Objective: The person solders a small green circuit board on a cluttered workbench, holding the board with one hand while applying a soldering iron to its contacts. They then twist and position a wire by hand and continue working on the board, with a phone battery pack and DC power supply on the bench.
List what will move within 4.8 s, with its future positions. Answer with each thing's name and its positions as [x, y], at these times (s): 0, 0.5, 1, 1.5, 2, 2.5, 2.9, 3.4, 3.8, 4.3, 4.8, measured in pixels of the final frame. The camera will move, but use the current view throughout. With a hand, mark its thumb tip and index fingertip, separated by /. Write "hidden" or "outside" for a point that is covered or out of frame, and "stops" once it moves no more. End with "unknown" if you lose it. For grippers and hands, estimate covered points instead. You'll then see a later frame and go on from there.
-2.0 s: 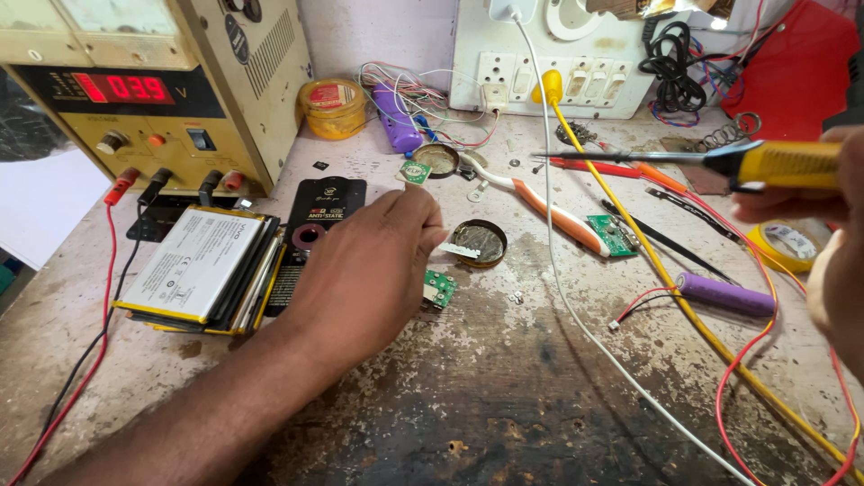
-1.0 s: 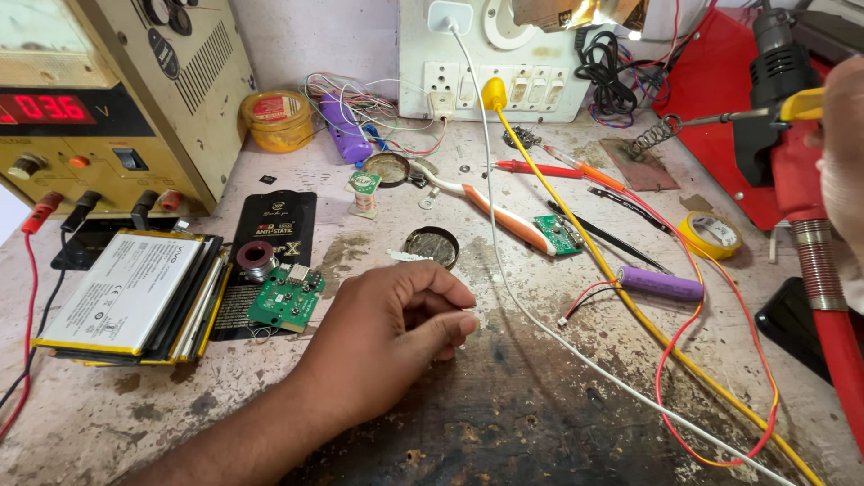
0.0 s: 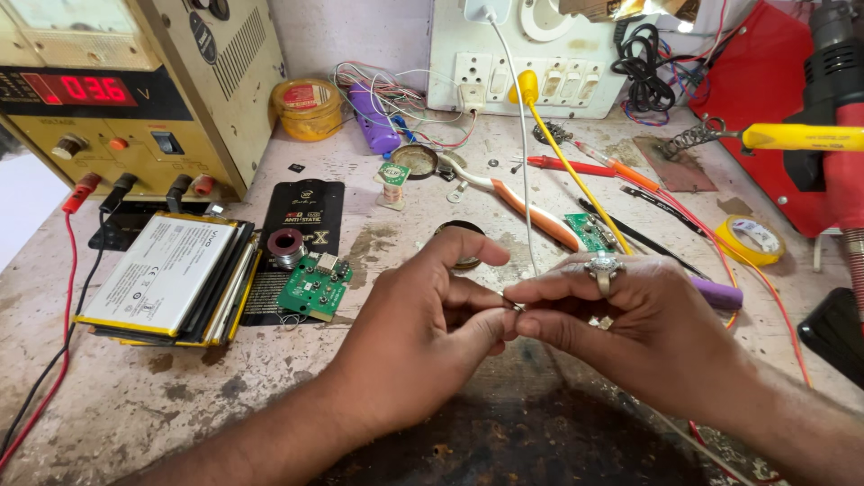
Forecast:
tiny metal connector: [517, 308] [523, 292] hidden hidden hidden hidden [488, 268] [508, 269] [509, 265] [513, 272] [518, 276]
small razor blade piece: hidden hidden hidden [439, 251] [463, 255] [489, 260] [514, 264] [519, 259] [518, 256] [521, 263] [521, 265]
left hand: [498, 322]/[494, 268] [515, 308]/[523, 278] [490, 296]/[505, 286] [414, 201]/[421, 185] [425, 198]/[424, 182] [455, 245]/[466, 228] [473, 275]/[486, 248] [493, 279]/[500, 254] [490, 275]/[503, 253] [501, 281]/[500, 257] [510, 288]/[507, 268]
right hand: [536, 327]/[519, 299] [552, 313]/[540, 302] [598, 287]/[592, 264] [470, 267]/[463, 250] [445, 257]/[444, 236] [545, 346]/[543, 340] [524, 257]/[515, 240] [537, 287]/[540, 267] [530, 289]/[535, 239] [539, 294]/[548, 276] [539, 298]/[552, 287]

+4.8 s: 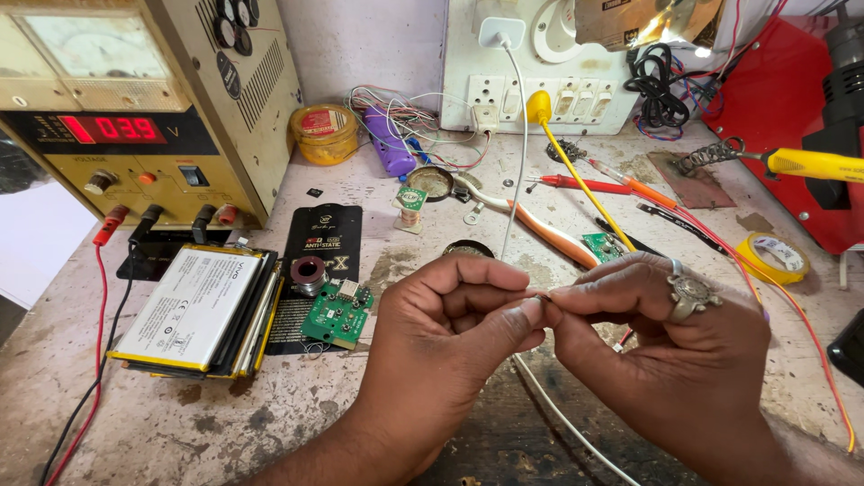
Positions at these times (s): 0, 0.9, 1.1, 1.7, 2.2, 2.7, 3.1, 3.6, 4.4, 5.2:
left hand: [530, 310]/[525, 289] [540, 320]/[533, 295] [539, 317]/[532, 294] [537, 318]/[532, 296] [537, 314]/[531, 295] [532, 312]/[530, 294] [535, 317]/[531, 296] [530, 312]/[521, 265] [538, 324]/[529, 266] [538, 324]/[527, 256]
right hand: [558, 319]/[572, 307] [563, 318]/[575, 304] [567, 318]/[576, 303] [561, 323]/[570, 306] [564, 315]/[574, 298] [559, 322]/[564, 305] [562, 311]/[569, 297] [570, 311]/[565, 276] [572, 321]/[576, 308] [569, 326]/[570, 311]

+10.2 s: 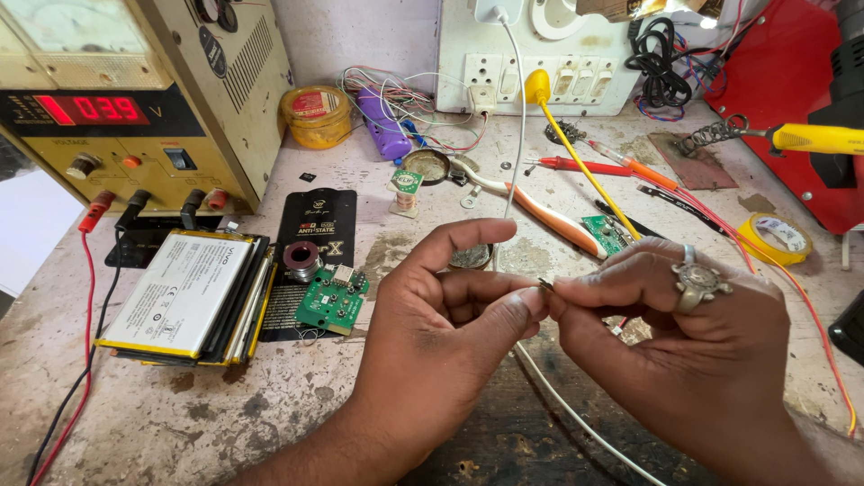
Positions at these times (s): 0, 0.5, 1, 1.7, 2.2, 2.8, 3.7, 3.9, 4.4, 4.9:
small razor blade piece: [547, 283] [548, 283] [548, 284] [580, 258] [604, 257] [572, 267] [559, 287] [558, 289] [562, 285] [549, 283]
left hand: [532, 302]/[513, 234] [533, 301]/[513, 232] [534, 299]/[514, 231] [534, 295]/[512, 231] [532, 295]/[513, 231] [535, 301]/[513, 234] [544, 307]/[529, 235] [544, 309]/[528, 236] [543, 310]/[531, 237] [529, 300]/[522, 231]
right hand: [563, 308]/[574, 297] [564, 308]/[573, 291] [564, 306]/[571, 293] [592, 286]/[584, 254] [629, 268]/[600, 225] [584, 295]/[579, 253] [581, 311]/[585, 289] [580, 311]/[585, 287] [583, 310]/[587, 288] [575, 308]/[556, 278]

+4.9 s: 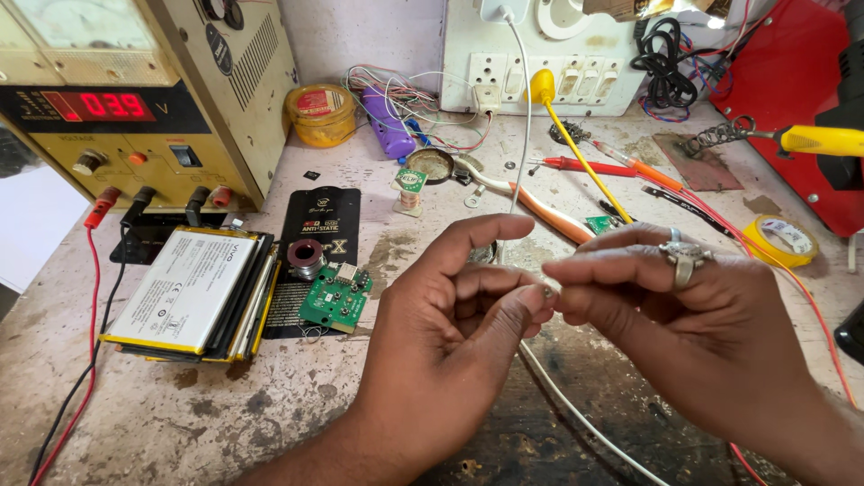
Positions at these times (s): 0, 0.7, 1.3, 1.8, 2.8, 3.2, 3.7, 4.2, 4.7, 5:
small razor blade piece: [552, 283] hidden hidden hidden hidden [567, 274] [563, 289] stops
left hand: [533, 300]/[526, 230] [536, 298]/[514, 225] [535, 296]/[518, 235] [530, 293]/[512, 231] [532, 289]/[544, 292] [535, 294]/[545, 295] [545, 310]/[553, 299] [549, 316]/[556, 306] stops
right hand: [578, 308]/[560, 278] [575, 302]/[575, 279] [564, 311]/[578, 284] [563, 304]/[576, 279] [582, 287]/[583, 260] [582, 296]/[582, 264] [587, 308]/[581, 285] [578, 311]/[585, 293] stops

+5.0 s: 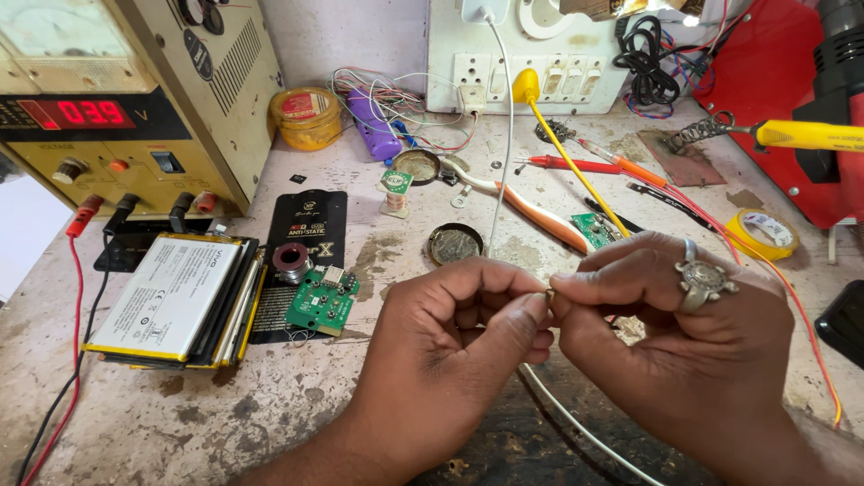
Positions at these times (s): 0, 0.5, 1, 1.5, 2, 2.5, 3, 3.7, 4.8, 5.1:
tiny metal connector: [548, 296] [548, 294] [547, 293] [545, 288] [542, 280] [543, 278] [540, 277] stops
small razor blade piece: [551, 290] [552, 286] [550, 288] [548, 283] [546, 275] stops
left hand: [535, 313]/[546, 303] [533, 309]/[544, 298] [530, 308]/[541, 297] [528, 307]/[542, 297] [521, 289]/[539, 288] [525, 288]/[540, 286] [523, 288]/[540, 284] stops
right hand: [567, 310]/[574, 292] [570, 304]/[570, 284] [568, 315]/[574, 289] [569, 305]/[573, 285] [564, 303]/[568, 282] [564, 297]/[569, 273] [561, 297]/[564, 277] [559, 288]/[562, 266] [559, 295]/[561, 275] [557, 296]/[561, 279]

